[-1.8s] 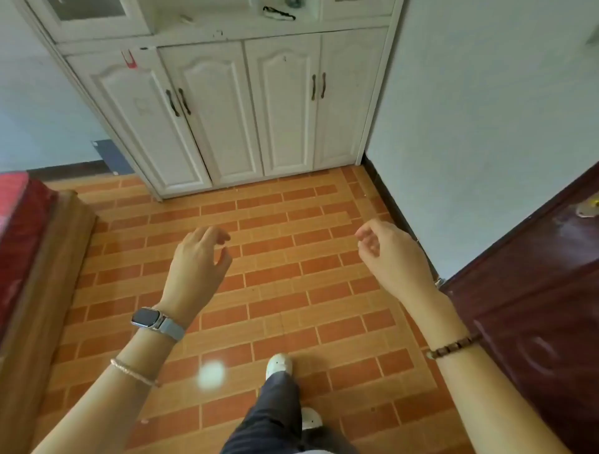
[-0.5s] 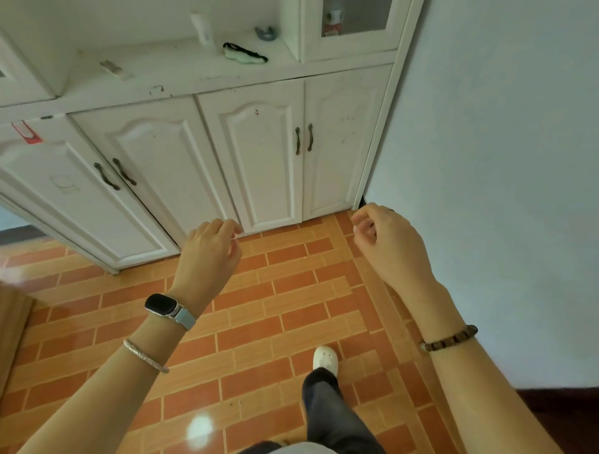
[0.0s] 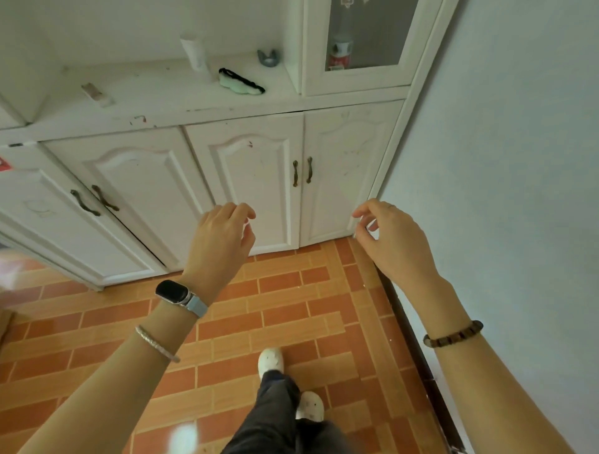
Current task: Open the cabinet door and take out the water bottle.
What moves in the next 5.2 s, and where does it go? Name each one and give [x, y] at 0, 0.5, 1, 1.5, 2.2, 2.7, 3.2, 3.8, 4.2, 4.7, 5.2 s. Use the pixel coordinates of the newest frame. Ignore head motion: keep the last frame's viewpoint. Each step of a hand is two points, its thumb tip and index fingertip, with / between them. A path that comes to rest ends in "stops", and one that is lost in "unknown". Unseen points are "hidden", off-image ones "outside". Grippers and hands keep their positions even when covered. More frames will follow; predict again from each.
white cabinet door with glass panel: [369, 39] [369, 39] [369, 39] [369, 39] outside outside outside outside outside outside outside
left hand: [245, 225]/[249, 217] [269, 116]/[274, 111] [286, 51]/[290, 47] outside outside outside outside outside outside outside outside
right hand: [360, 223]/[357, 216] [359, 126]/[358, 120] [363, 54]/[363, 48] outside outside outside outside outside outside outside outside

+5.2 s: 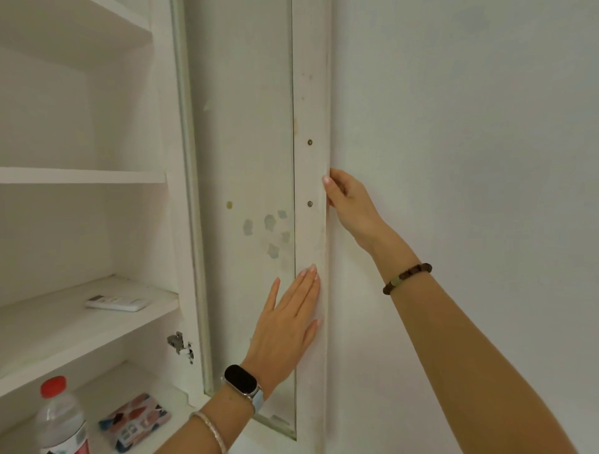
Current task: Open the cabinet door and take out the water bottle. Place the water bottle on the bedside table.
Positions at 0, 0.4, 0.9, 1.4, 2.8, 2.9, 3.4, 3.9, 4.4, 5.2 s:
white cabinet door with glass panel: [253, 192] [224, 368] [224, 368] [224, 368] [224, 368] [224, 368] [224, 368] [224, 368] hidden hidden
clear water bottle with red cap: [62, 426] [62, 426] [62, 426] [62, 426] [58, 429] [59, 428] [43, 451] outside hidden hidden
left hand: [314, 316]/[312, 276] [285, 315]/[293, 280] [81, 453]/[86, 432] outside outside outside outside outside unknown
right hand: [324, 177]/[315, 173] [325, 194]/[331, 168] [200, 352]/[194, 333] [128, 446]/[125, 431] [25, 435]/[50, 410] [27, 433]/[53, 408] outside/[30, 429] outside unknown

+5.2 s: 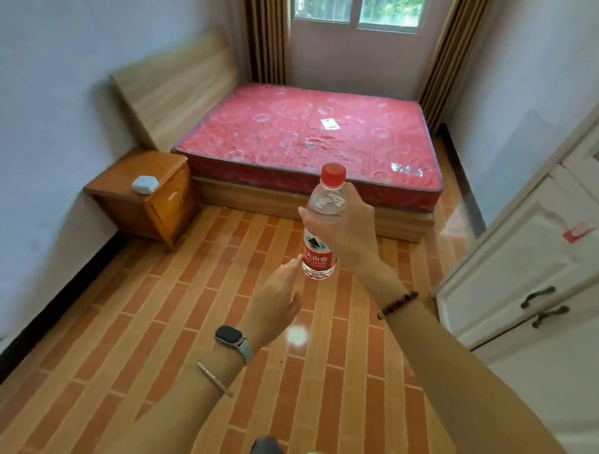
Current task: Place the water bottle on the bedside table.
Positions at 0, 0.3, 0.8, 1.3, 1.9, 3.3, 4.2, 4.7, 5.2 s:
clear water bottle with red cap: [324, 225] [257, 198] [185, 141] [166, 108] [148, 78] [108, 82] [131, 133] stops
left hand: [300, 291]/[302, 254] [247, 259]/[243, 224] [186, 190]/[176, 163] [168, 144]/[158, 125] [154, 110]/[144, 93] [117, 101]/[111, 99] [135, 145]/[129, 139] [140, 148]/[128, 140] [139, 150]/[131, 143]
right hand: [299, 211]/[321, 190] [232, 185]/[249, 169] [160, 126]/[174, 113] [146, 94]/[155, 84] [131, 64]/[138, 57] [97, 76]/[97, 71] [124, 131]/[123, 126] stops

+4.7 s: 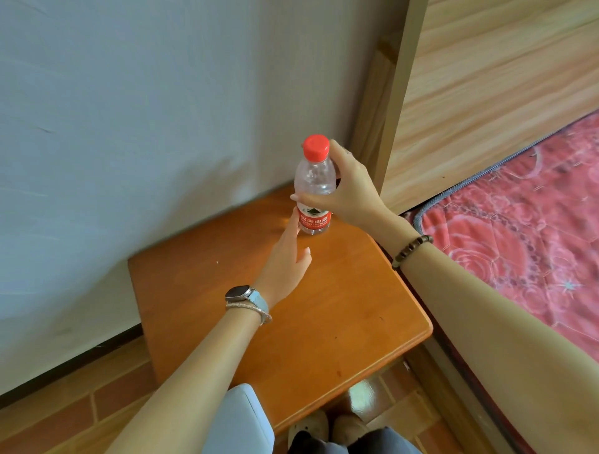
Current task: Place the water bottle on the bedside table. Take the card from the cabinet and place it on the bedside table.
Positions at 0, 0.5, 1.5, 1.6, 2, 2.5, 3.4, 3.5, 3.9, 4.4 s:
left hand: [312, 247]/[299, 203] [308, 247]/[301, 209] [161, 363]/[197, 261] unknown

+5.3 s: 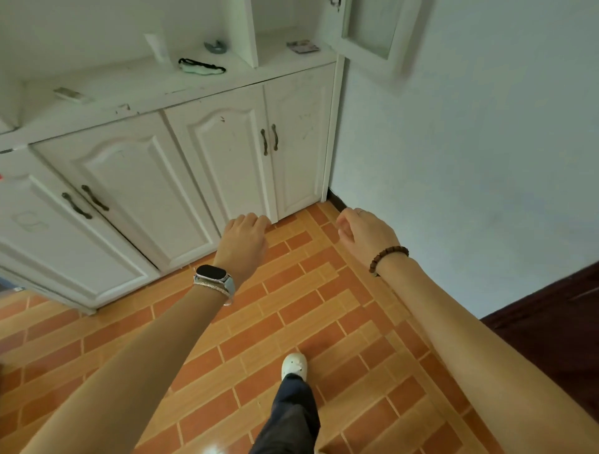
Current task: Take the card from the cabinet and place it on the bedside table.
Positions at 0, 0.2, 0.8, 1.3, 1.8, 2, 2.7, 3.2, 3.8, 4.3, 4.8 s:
pink and blue patterned card packet: [302, 47] [302, 47] [302, 47] [302, 47] [302, 47] [302, 47] [302, 42] [302, 49] [299, 45] [298, 63] [299, 101]
left hand: [259, 234]/[264, 225] [258, 190]/[264, 182] [273, 131]/[279, 125] [294, 93]/[299, 89] [293, 65]/[298, 60] [292, 51]/[296, 48] [303, 45]/[300, 44] [303, 47]/[301, 47] [293, 42]/[293, 42] [285, 57]/[282, 52] [289, 92]/[290, 94]
right hand: [343, 226]/[341, 221] [336, 189]/[334, 185] [332, 119]/[330, 115] [336, 80]/[334, 79] [328, 58]/[327, 56] [325, 44]/[325, 42] [309, 34]/[313, 30] [308, 35]/[313, 32] [306, 34]/[309, 36] [306, 52]/[308, 51] [307, 88]/[308, 88]

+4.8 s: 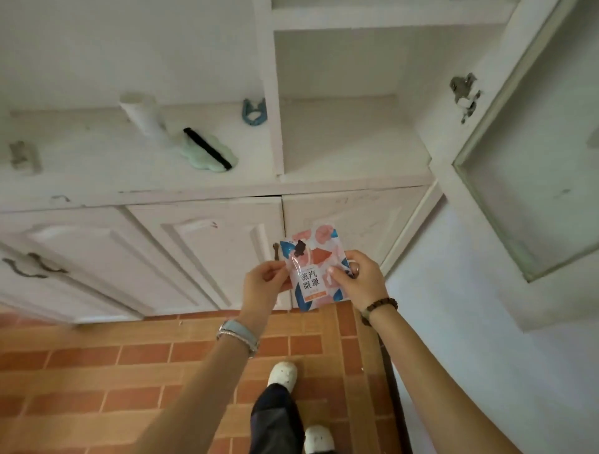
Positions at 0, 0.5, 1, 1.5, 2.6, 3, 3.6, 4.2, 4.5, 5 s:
pink and blue patterned card packet: [315, 267] [201, 362] outside outside hidden hidden hidden hidden hidden hidden
left hand: [289, 268]/[291, 269] [158, 405]/[160, 402] outside unknown
right hand: [329, 265]/[334, 260] [210, 363]/[218, 346] outside unknown

